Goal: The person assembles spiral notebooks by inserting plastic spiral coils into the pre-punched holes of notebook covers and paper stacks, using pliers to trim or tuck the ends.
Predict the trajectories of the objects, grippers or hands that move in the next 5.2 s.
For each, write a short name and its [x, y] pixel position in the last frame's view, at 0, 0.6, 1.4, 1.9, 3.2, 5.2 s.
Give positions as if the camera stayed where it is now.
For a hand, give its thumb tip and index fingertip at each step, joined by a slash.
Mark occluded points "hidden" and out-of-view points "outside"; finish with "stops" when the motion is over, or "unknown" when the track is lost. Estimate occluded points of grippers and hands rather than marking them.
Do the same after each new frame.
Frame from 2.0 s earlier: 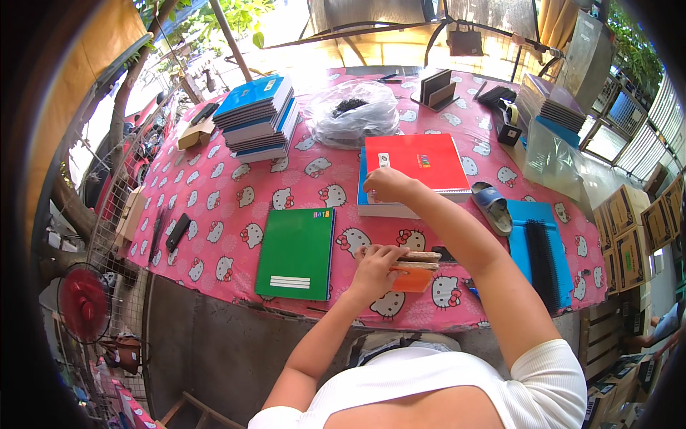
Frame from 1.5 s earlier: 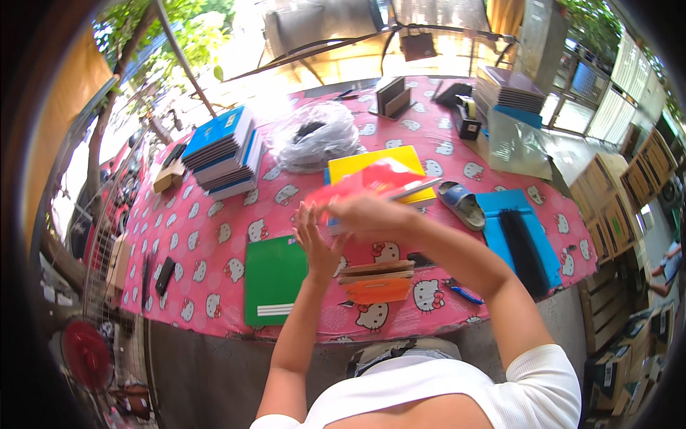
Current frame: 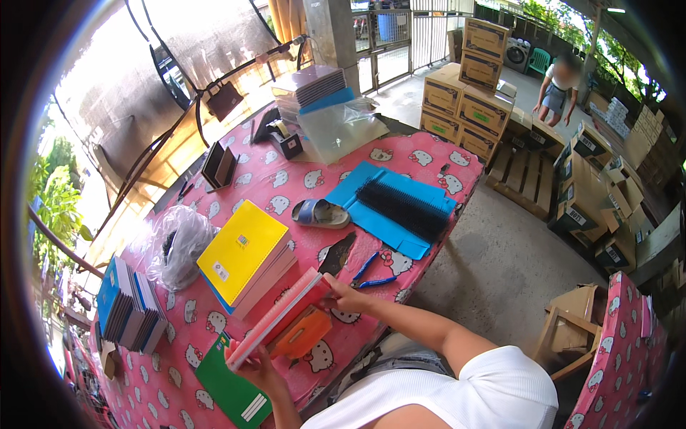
red notebook: [279, 317] [269, 316] [264, 321] stops
blue slide sandal: [320, 214] [320, 214] [320, 214] [320, 214] [320, 214] [328, 237]
black spiral coil: hidden hidden [356, 256] [355, 269] stops
left hand: [257, 345]/[224, 345] [304, 305]/[284, 275] [311, 293]/[302, 288] [318, 295]/[308, 294] [312, 301]/[302, 292] [302, 306]/[279, 294]
right hand: [320, 305]/[313, 288] [360, 236]/[361, 227] [345, 272]/[330, 261] [336, 288]/[325, 282] [320, 292]/[317, 277] [325, 266]/[313, 254]

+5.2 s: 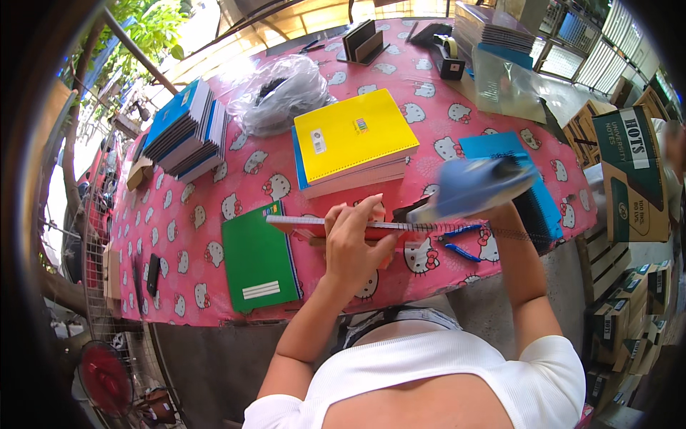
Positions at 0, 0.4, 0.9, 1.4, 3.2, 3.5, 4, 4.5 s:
red notebook: [343, 228] [347, 229] [349, 228] [347, 234] [330, 230] [326, 232] [204, 250] [262, 261]
blue slide sandal: [474, 187] [381, 199] [346, 182] [329, 186] [436, 176] [436, 176] [439, 167] [445, 166]
blue-handled pliers: [457, 241] [457, 241] [457, 241] [457, 241] [402, 294] [408, 283] [457, 233] [457, 233]
black spiral coil: [472, 231] [429, 225] [400, 225] [371, 228] [382, 236] [374, 237] [205, 251] [296, 261]
left hand: [394, 232]/[383, 207] [355, 230]/[338, 217] [325, 226]/[303, 211] [290, 227]/[276, 210] [362, 287]/[364, 273] [358, 282]/[353, 274] [114, 276]/[111, 271] [303, 228]/[285, 206]
right hand: [437, 206]/[431, 185] [415, 207]/[392, 179] [375, 197]/[354, 172] [350, 204]/[330, 185] [406, 301]/[399, 282] [423, 277]/[413, 269] [433, 201]/[437, 178] [321, 178]/[311, 176]

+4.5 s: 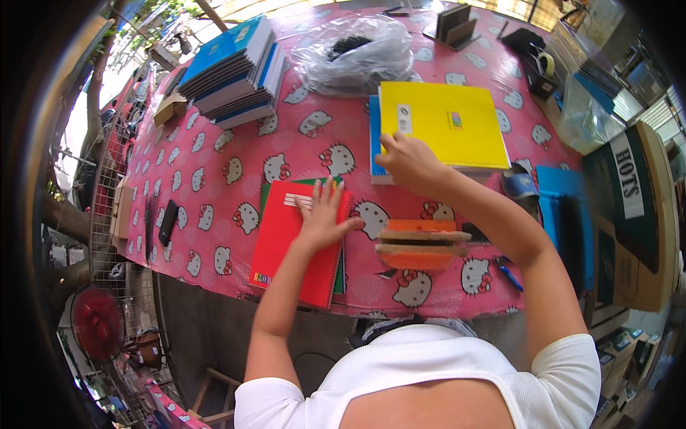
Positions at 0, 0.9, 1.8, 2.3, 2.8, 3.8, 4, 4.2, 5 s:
yellow notebook: [443, 123] [440, 119] [401, 245] [431, 226] [427, 215] [433, 233] [436, 237] stops
black spiral coil: hidden hidden hidden hidden hidden [555, 225] [545, 251] [544, 244] [540, 251]
left hand: [357, 217]/[340, 187] [402, 230]/[398, 202] [348, 277]/[227, 264] [363, 243]/[342, 226] [367, 231]/[351, 213] [490, 241]/[492, 229] [496, 244]/[496, 236] [494, 247]/[497, 239] [494, 250]/[497, 241]
right hand: [395, 169]/[383, 164] [394, 163]/[390, 158] [481, 243]/[534, 203] [479, 230]/[484, 217] [465, 236]/[470, 223] [545, 228]/[550, 216] [522, 258]/[528, 239] [525, 249]/[529, 235] [524, 248]/[524, 239]

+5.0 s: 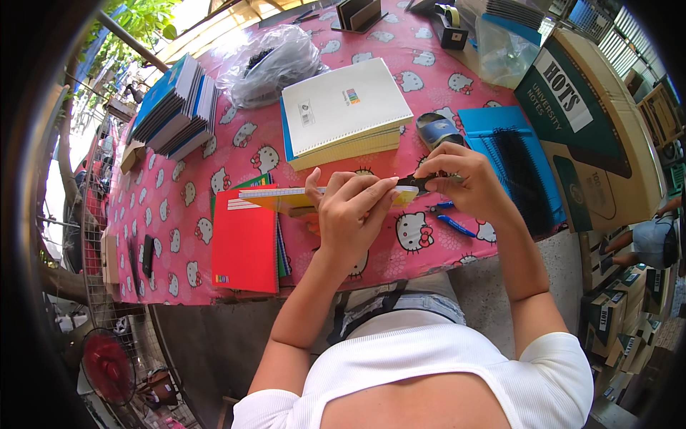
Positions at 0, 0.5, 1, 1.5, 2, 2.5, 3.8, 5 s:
yellow notebook: [327, 197] [324, 199] [328, 196] [326, 200] [328, 210] [328, 204] [338, 202] [251, 195]
blue slide sandal: [441, 134] [441, 134] [441, 134] [441, 134] [463, 111] [478, 148] [349, 140] [464, 133]
black spiral coil: [450, 179] [454, 186] [449, 187] [462, 186] [469, 208] [457, 216] [366, 197] [259, 165]
left hand: [392, 191]/[392, 181] [394, 191]/[392, 179] [385, 194]/[381, 182] [377, 197]/[369, 181] [376, 212]/[366, 200] [378, 207]/[361, 179] [298, 195]/[271, 179] [181, 196]/[173, 199]
right hand: [432, 182]/[423, 171] [432, 191]/[422, 181] [412, 192]/[414, 179] [411, 229]/[418, 217] [445, 154]/[455, 136] [434, 177]/[430, 142] [345, 172]/[329, 136] [453, 171]/[467, 156]

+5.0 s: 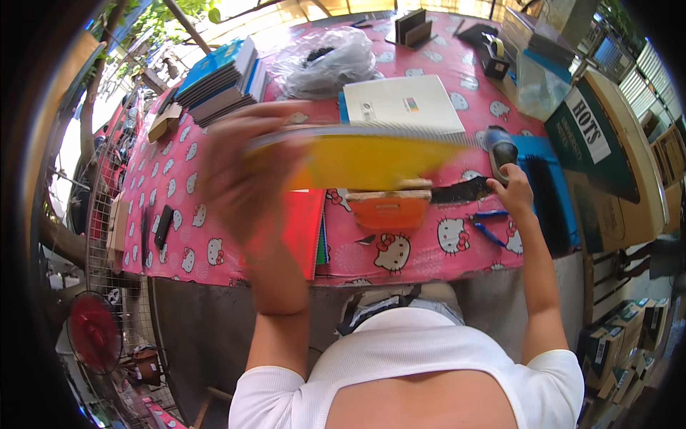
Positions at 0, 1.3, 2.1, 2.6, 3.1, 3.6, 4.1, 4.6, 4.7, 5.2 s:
yellow notebook: [359, 157] [314, 196] [287, 214] [288, 220] [291, 218] [283, 218] stops
white notebook: [401, 104] [401, 104] [401, 104] [401, 104] [401, 104] [401, 104] [401, 105] [400, 105] [401, 105] [409, 131]
blue-handled pliers: [485, 224] [448, 220] hidden hidden [471, 230] stops
black spiral coil: [375, 131] [306, 164] [246, 215] [247, 225] stops
orange and cardboard notebook holder: [389, 205] [389, 205] [389, 205] [389, 205] [389, 205] [389, 205] [398, 211] [414, 214] [416, 214] [381, 214]
left hand: [279, 141]/[268, 141] [255, 230]/[249, 239] [251, 255]/[242, 252] [239, 265]/[244, 262] [234, 262]/[245, 258] [228, 266]/[232, 256] [376, 207]/[365, 188] [400, 217]/[394, 186] [397, 214]/[381, 175] [359, 177]/[351, 166]
right hand: [488, 186]/[501, 174] [444, 233]/[449, 217] [339, 177]/[295, 159] [327, 171]/[289, 163] [336, 177]/[304, 165] [359, 156]/[344, 139] [364, 144]/[350, 138] [358, 147]/[339, 141] [357, 143]/[333, 130] [431, 172]/[438, 126]

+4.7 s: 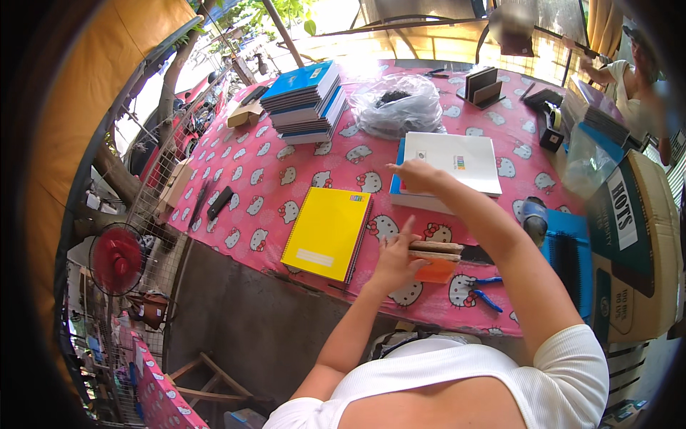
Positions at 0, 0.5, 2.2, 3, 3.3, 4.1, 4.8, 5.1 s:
white notebook: [451, 163] [436, 190] [419, 240] stops
orange and cardboard notebook holder: [435, 262] [395, 253] stops
left hand: [420, 258]/[415, 221] [393, 217]/[388, 206] [464, 252]/[463, 243] [470, 255]/[467, 247] [471, 260]/[466, 250] [467, 266]/[468, 254] [469, 263]/[466, 249] [466, 262]/[462, 250]
right hand: [406, 188]/[389, 171] [449, 228]/[458, 190] [565, 272]/[577, 274] [515, 267]/[516, 253] [510, 267]/[511, 253] [494, 265]/[496, 257] [495, 274]/[501, 268] [523, 231]/[542, 222]

